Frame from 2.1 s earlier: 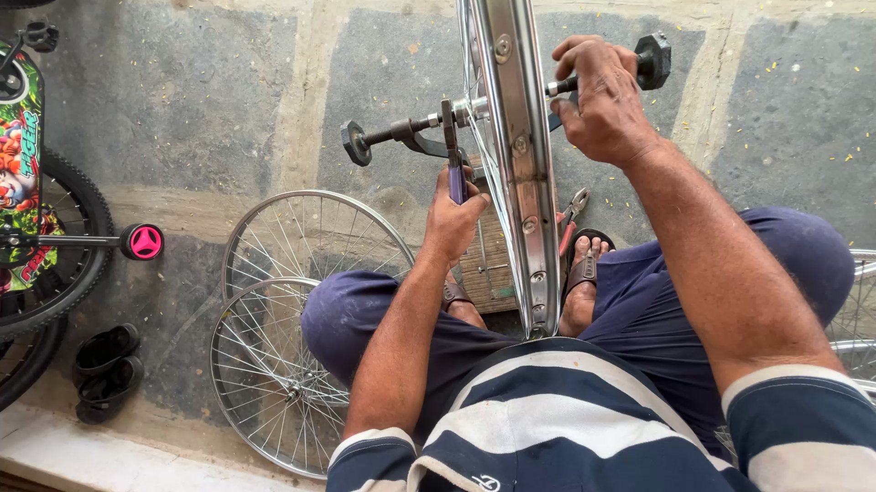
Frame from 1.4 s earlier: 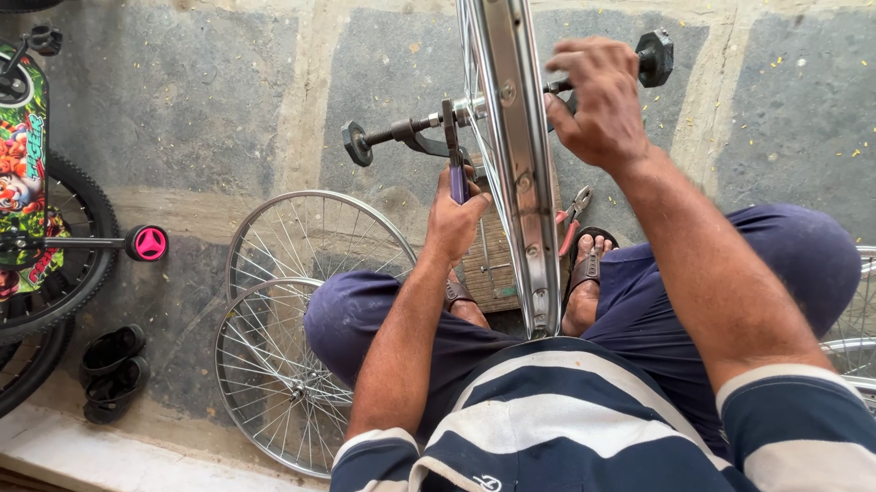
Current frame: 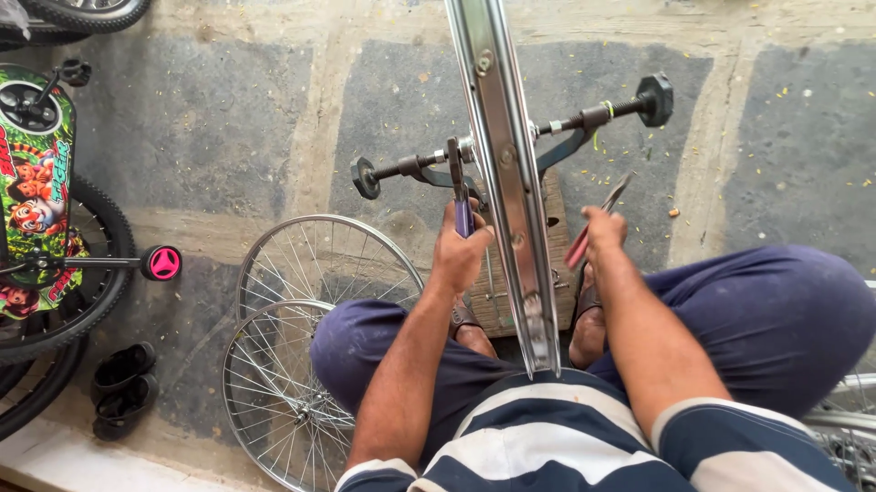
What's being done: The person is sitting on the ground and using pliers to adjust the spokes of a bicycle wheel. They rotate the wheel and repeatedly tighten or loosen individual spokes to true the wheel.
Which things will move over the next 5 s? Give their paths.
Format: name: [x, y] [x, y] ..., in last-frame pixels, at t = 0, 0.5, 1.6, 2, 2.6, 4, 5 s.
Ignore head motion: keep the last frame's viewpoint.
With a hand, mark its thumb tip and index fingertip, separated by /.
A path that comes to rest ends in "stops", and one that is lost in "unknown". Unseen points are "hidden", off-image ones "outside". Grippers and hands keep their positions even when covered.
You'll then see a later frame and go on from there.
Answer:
silver spoked bicycle wheel: [504, 164] [496, 169] [500, 177] [503, 178] [504, 182] [502, 181] [492, 161]
purple-handled pliers: [460, 194] [452, 205] [449, 205] [450, 206] [449, 208] [448, 209] [446, 222]
red-handled pliers: [600, 219] [710, 187] [539, 181] [541, 182] [543, 187] [542, 191] [543, 220]
right hand: [585, 204]/[594, 209] [663, 231]/[660, 211] [521, 216]/[525, 194] [525, 211]/[529, 194] [533, 217]/[533, 200] [535, 226]/[540, 210] [537, 243]/[532, 225]

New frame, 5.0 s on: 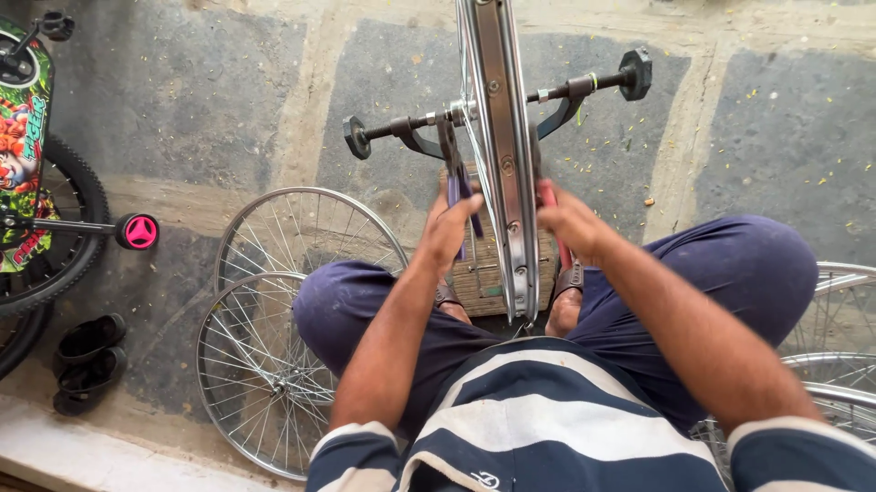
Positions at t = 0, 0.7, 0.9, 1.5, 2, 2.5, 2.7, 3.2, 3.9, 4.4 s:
silver spoked bicycle wheel: [498, 130] [457, 126] [443, 136] [479, 154] [470, 154] [476, 154] [479, 154] [494, 159] [499, 156] [505, 159]
purple-handled pliers: [456, 178] [649, 294] [665, 258] [605, 234] [598, 227] [549, 257] [542, 253] [482, 256] stops
red-handled pliers: [543, 191] [773, 261] [764, 211] [664, 197] [643, 193] [571, 225] [570, 227] [562, 236] stops
left hand: [477, 201]/[476, 187] [622, 389]/[587, 287] [517, 195]/[434, 105] [490, 337]/[479, 305] [502, 335]/[487, 330] [499, 337]/[488, 329] [496, 336]/[490, 328] [459, 223]/[452, 183] [435, 283]/[458, 288] [468, 342]/[480, 318]
right hand: [535, 217]/[530, 201] [690, 286]/[704, 225] [708, 226]/[714, 196] [631, 208]/[641, 196] [612, 197]/[626, 191] [554, 230]/[565, 232] [554, 234]/[557, 238] [546, 143]/[548, 133] [517, 121]/[518, 119] [517, 124]/[517, 120]

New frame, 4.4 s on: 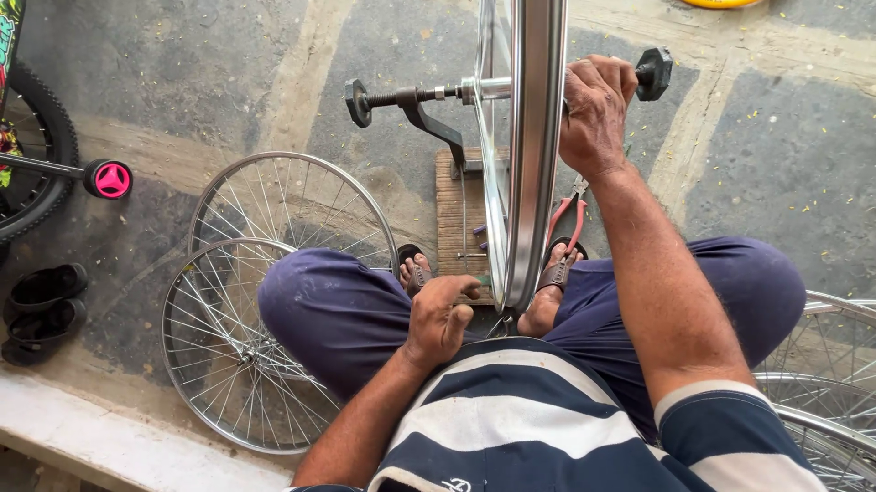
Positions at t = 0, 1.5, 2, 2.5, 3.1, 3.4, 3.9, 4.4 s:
silver spoked bicycle wheel: [527, 123] [555, 159] [525, 107] [570, 184] [570, 228] stops
left hand: [467, 306]/[476, 284] [494, 304]/[495, 286] [484, 221]/[484, 200] [522, 287]/[541, 266] [499, 309]/[493, 291] [502, 315]/[498, 294] stops
right hand: [545, 87]/[544, 83] [573, 97]/[568, 64] [558, 228]/[554, 223] [537, 254]/[551, 239] [533, 262]/[565, 231] [535, 262]/[547, 242] [535, 264]/[539, 257] [546, 260]/[542, 266]

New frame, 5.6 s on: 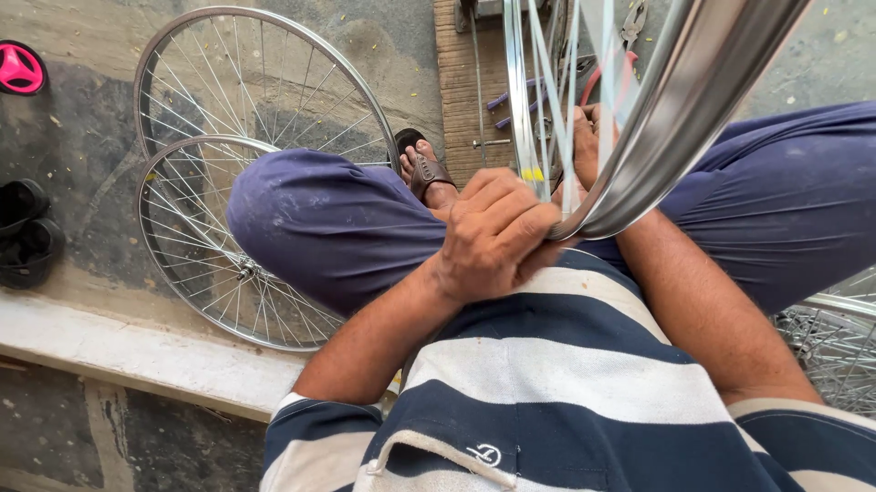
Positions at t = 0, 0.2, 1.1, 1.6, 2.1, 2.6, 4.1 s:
silver spoked bicycle wheel: [630, 89] [631, 89] [637, 92] [634, 92] [640, 89] [632, 87] [655, 54]
left hand: [571, 240]/[550, 218] [523, 204]/[519, 176] [536, 207]/[523, 182] [573, 267]/[537, 219] [521, 201]/[512, 174] [533, 210]/[522, 178] [532, 51]/[531, 14]
right hand: [572, 108]/[566, 109] [570, 110]/[570, 100] [568, 114]/[568, 114] [573, 111]/[570, 112] [565, 118]/[563, 113] [571, 109]/[569, 121] [577, 104]/[584, 103]

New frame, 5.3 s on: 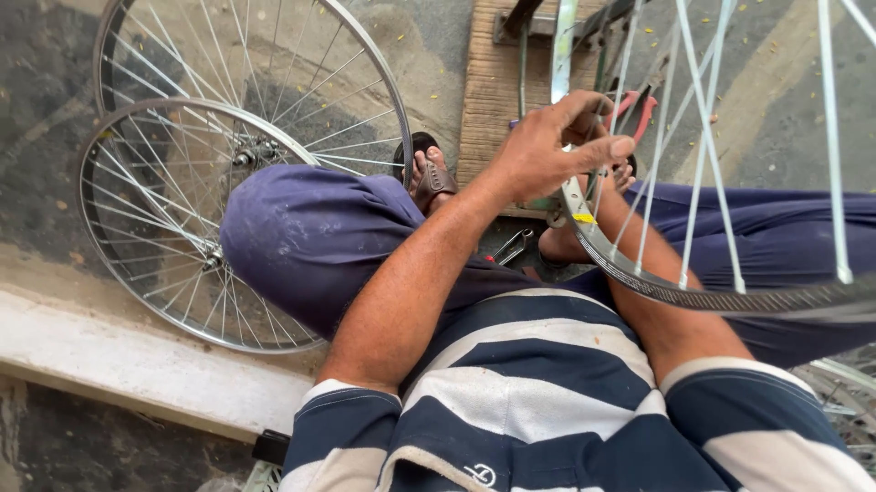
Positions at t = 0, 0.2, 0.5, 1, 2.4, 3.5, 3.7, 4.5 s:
silver spoked bicycle wheel: [719, 123] [720, 112] [720, 77] [733, 70] [721, 98] [724, 76] [730, 74] [729, 100]
small round metal spoke key: hidden hidden [635, 143] [621, 151] [579, 165] hidden hidden [638, 212]
left hand: [622, 149]/[606, 113] [602, 142]/[577, 96] [590, 106]/[583, 83] [593, 110]/[601, 95] [597, 115]/[604, 104] [604, 175]/[581, 135] [604, 182]/[581, 145] [616, 226]/[666, 170]
right hand: [564, 152]/[566, 142] [593, 139]/[596, 128] [647, 132]/[645, 113] [615, 145]/[612, 129] [582, 171]/[581, 150] [576, 216]/[588, 196] [572, 221]/[581, 198] [635, 255]/[659, 249]

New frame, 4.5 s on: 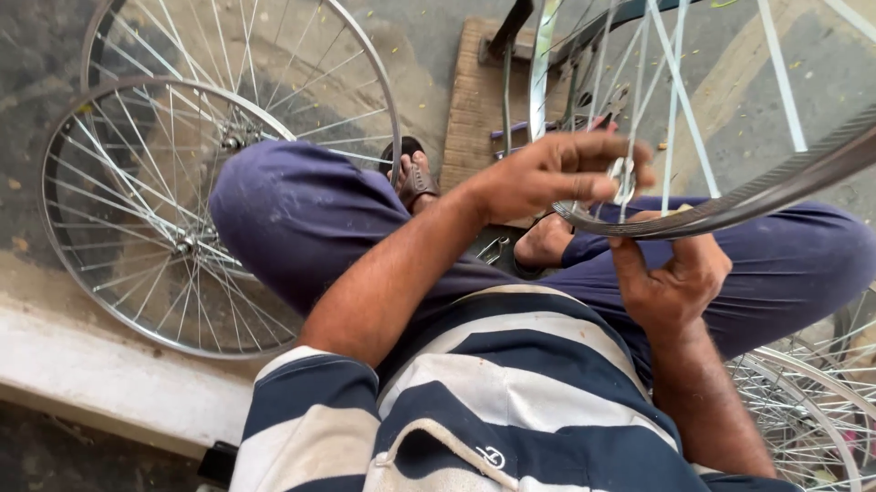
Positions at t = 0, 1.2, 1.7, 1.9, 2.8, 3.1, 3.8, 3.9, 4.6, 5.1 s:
silver spoked bicycle wheel: [691, 89] [683, 92] [689, 96] [682, 89] [681, 97] [687, 92] [670, 92] [674, 92] outside outside
small round metal spoke key: [621, 179] [604, 204] [579, 200] [592, 210] [599, 205] [572, 119] [577, 188] [578, 194] [588, 205] [558, 195]
left hand: [606, 185]/[642, 149] [590, 202]/[609, 190] [590, 204]/[579, 168] [587, 221]/[605, 195] [601, 210]/[621, 194] [588, 145]/[595, 120] [576, 201]/[599, 178] [573, 205]/[601, 182] [609, 215]/[607, 176] [569, 204]/[583, 176]
right hand: [615, 224]/[636, 218] [668, 230]/[697, 230] [596, 233]/[607, 230] [636, 241]/[655, 228] [604, 232]/[629, 222] [617, 228]/[651, 218] [626, 226]/[660, 220] [623, 228]/[658, 220] [626, 247]/[648, 226] [619, 212]/[608, 178]

